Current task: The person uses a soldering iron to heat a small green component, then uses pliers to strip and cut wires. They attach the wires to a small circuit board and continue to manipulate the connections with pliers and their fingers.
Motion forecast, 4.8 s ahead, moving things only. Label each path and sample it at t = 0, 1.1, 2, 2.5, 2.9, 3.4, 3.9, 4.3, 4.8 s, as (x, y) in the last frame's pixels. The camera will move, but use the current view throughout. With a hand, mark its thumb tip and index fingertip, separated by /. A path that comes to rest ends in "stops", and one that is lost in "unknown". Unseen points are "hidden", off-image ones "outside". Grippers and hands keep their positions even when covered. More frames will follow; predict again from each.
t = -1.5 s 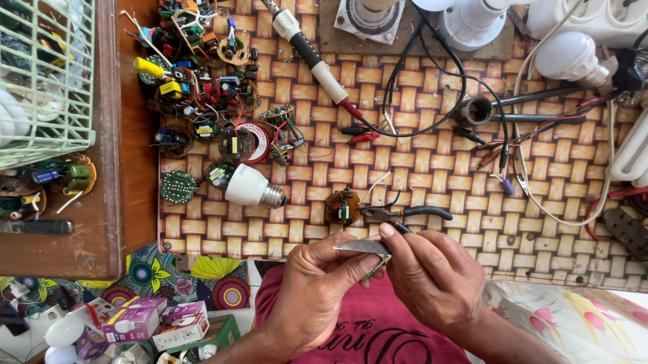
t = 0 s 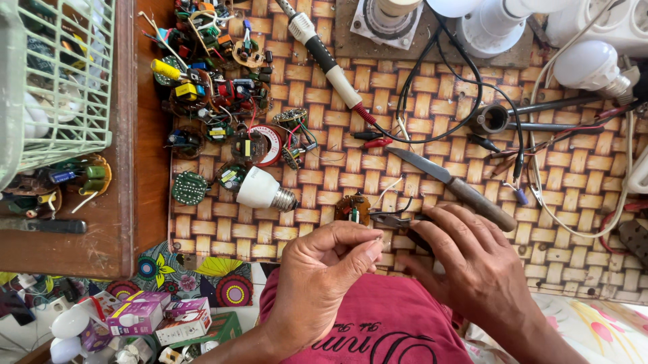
black-handled pliers: (407, 224) (432, 251) (431, 258) (445, 240) (421, 251) (440, 240) (419, 247) (415, 250) (436, 215)
small green capacitor with white leads: hidden (397, 262) (396, 262) (387, 259) (392, 261) hidden hidden hidden (374, 232)
left hand: (379, 249)/(380, 236) (393, 260)/(395, 254) (392, 259)/(393, 255) (381, 252)/(384, 245) (388, 258)/(388, 250) (390, 261)/(392, 256) (376, 243)/(374, 236) (372, 238)/(373, 234) (370, 234)/(369, 228)
right hand: (399, 256)/(417, 223) (426, 263)/(437, 249) (424, 264)/(435, 264) (443, 251)/(428, 249) (416, 262)/(417, 250) (439, 251)/(437, 258) (414, 257)/(417, 249) (409, 256)/(423, 261) (427, 220)/(442, 234)

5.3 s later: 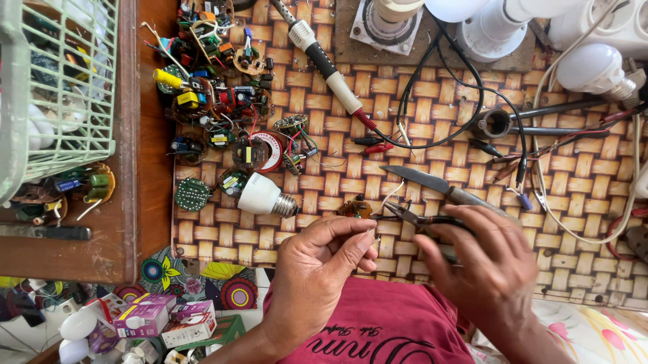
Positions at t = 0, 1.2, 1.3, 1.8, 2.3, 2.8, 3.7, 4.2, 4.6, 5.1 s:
wooden-handled knife: (453, 192) (390, 256) (379, 258) (444, 176) (459, 190) stops
round brown circuit board with black and white wires: (354, 210) (354, 210) (354, 210) (354, 210) (354, 210) (356, 219) (336, 215) (329, 234) (333, 228) (340, 233)
small green capacitor with white leads: (376, 239) hidden hidden (362, 270) (402, 260) (398, 239) (387, 239) (394, 242) (384, 239) (375, 239)
left hand: (367, 238)/(374, 225) (371, 261)/(375, 249) (379, 272)/(384, 261) (362, 261)/(358, 244) (373, 277)/(363, 244) (367, 240)/(353, 218) (340, 238)/(315, 198) (342, 253)/(311, 231) (345, 247)/(315, 222) (352, 252)/(320, 225)
right hand: (415, 234)/(432, 229) (408, 271)/(399, 248) (400, 271)/(390, 251) (440, 214)/(449, 195) (401, 270)/(415, 266) (393, 238)/(394, 229) (386, 239)/(389, 229) (393, 246)/(402, 236) (387, 249)/(394, 243) (374, 253)/(382, 242)

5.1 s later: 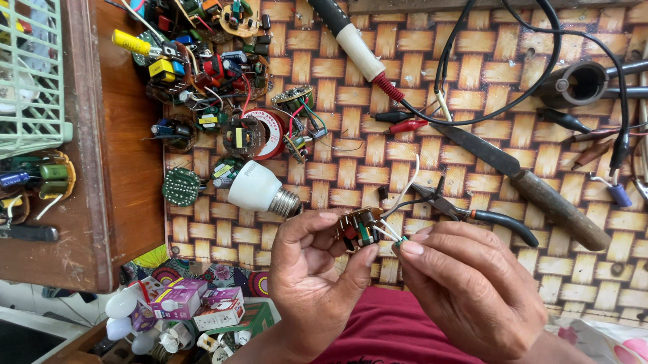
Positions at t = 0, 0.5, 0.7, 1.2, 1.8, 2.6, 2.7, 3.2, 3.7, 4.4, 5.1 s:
round brown circuit board with black and white wires: (359, 229) (360, 229) (360, 232) (361, 232) (366, 233) (374, 226) (375, 227) (376, 225) (376, 222) (379, 225) (382, 230)
left hand: (371, 256)/(330, 221) (370, 256)/(333, 227) (372, 256)/(333, 229) (373, 255)/(331, 234) (377, 255)/(340, 233) (383, 253)/(348, 221) (383, 253)/(350, 221) (382, 251)/(352, 217) (382, 249)/(352, 214) (383, 249)/(353, 215) (387, 255)/(361, 220)
right hand: (400, 260)/(411, 247) (398, 259)/(409, 248) (397, 261)/(408, 251) (398, 261)/(410, 250) (399, 259)/(413, 245) (398, 254)/(410, 246) (398, 257)/(406, 244) (397, 255)/(404, 242) (398, 254)/(402, 241) (398, 257)/(399, 240) (401, 266)/(402, 247)

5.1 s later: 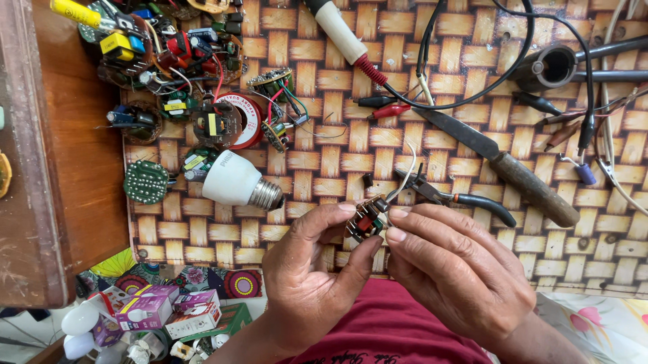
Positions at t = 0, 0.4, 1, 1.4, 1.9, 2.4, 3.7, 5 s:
black-handled pliers: (442, 198) (442, 198) (442, 198) (442, 198) (442, 198) (442, 198) (442, 198) (444, 278)
round brown circuit board with black and white wires: (367, 219) (368, 221) (370, 219) (369, 216) (361, 214) (366, 228) (379, 248) (354, 254)
small green capacitor with white leads: (385, 231) (385, 235) (384, 235) (385, 229) (386, 222) (400, 236) (393, 281) (376, 289)
left hand: (373, 244)/(346, 210) (375, 245)/(347, 211) (370, 243)/(349, 209) (370, 241)/(354, 206) (364, 242)/(344, 210) (345, 258)/(339, 225) (399, 305)/(375, 224) (384, 300)/(368, 238)
right hand: (389, 254)/(391, 234) (388, 256)/(392, 237) (388, 255)/(390, 235) (387, 247)/(390, 233) (395, 244)/(384, 227) (397, 245)/(404, 215) (391, 302)/(405, 275) (438, 301)/(450, 284)

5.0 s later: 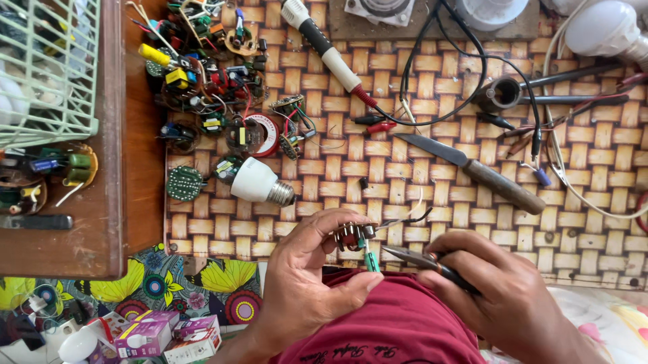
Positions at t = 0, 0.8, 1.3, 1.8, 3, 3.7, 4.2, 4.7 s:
black-handled pliers: (430, 263) (421, 257) (420, 262) (420, 259) (412, 252) (457, 209) stops
round brown circuit board with black and white wires: (353, 235) (359, 237) (366, 244) (364, 238) (359, 229) (347, 231) (388, 262) (388, 252)
small green capacitor with white leads: (372, 262) (375, 261) (381, 270) (379, 265) (370, 252) (339, 241) (366, 267) (367, 249)
left hand: (378, 272)/(364, 221) (381, 273)/(364, 223) (387, 285)/(375, 231) (383, 280)/(370, 225) (379, 268)/(361, 212) (333, 252)/(354, 219) (355, 274)/(397, 233) (356, 252)/(378, 216)
right hand: (425, 281)/(435, 268) (415, 270)/(426, 262) (419, 272)/(422, 274) (417, 269)/(415, 270) (408, 259)/(414, 281) (450, 221)/(471, 220) (381, 298)/(383, 225) (383, 289)/(393, 219)

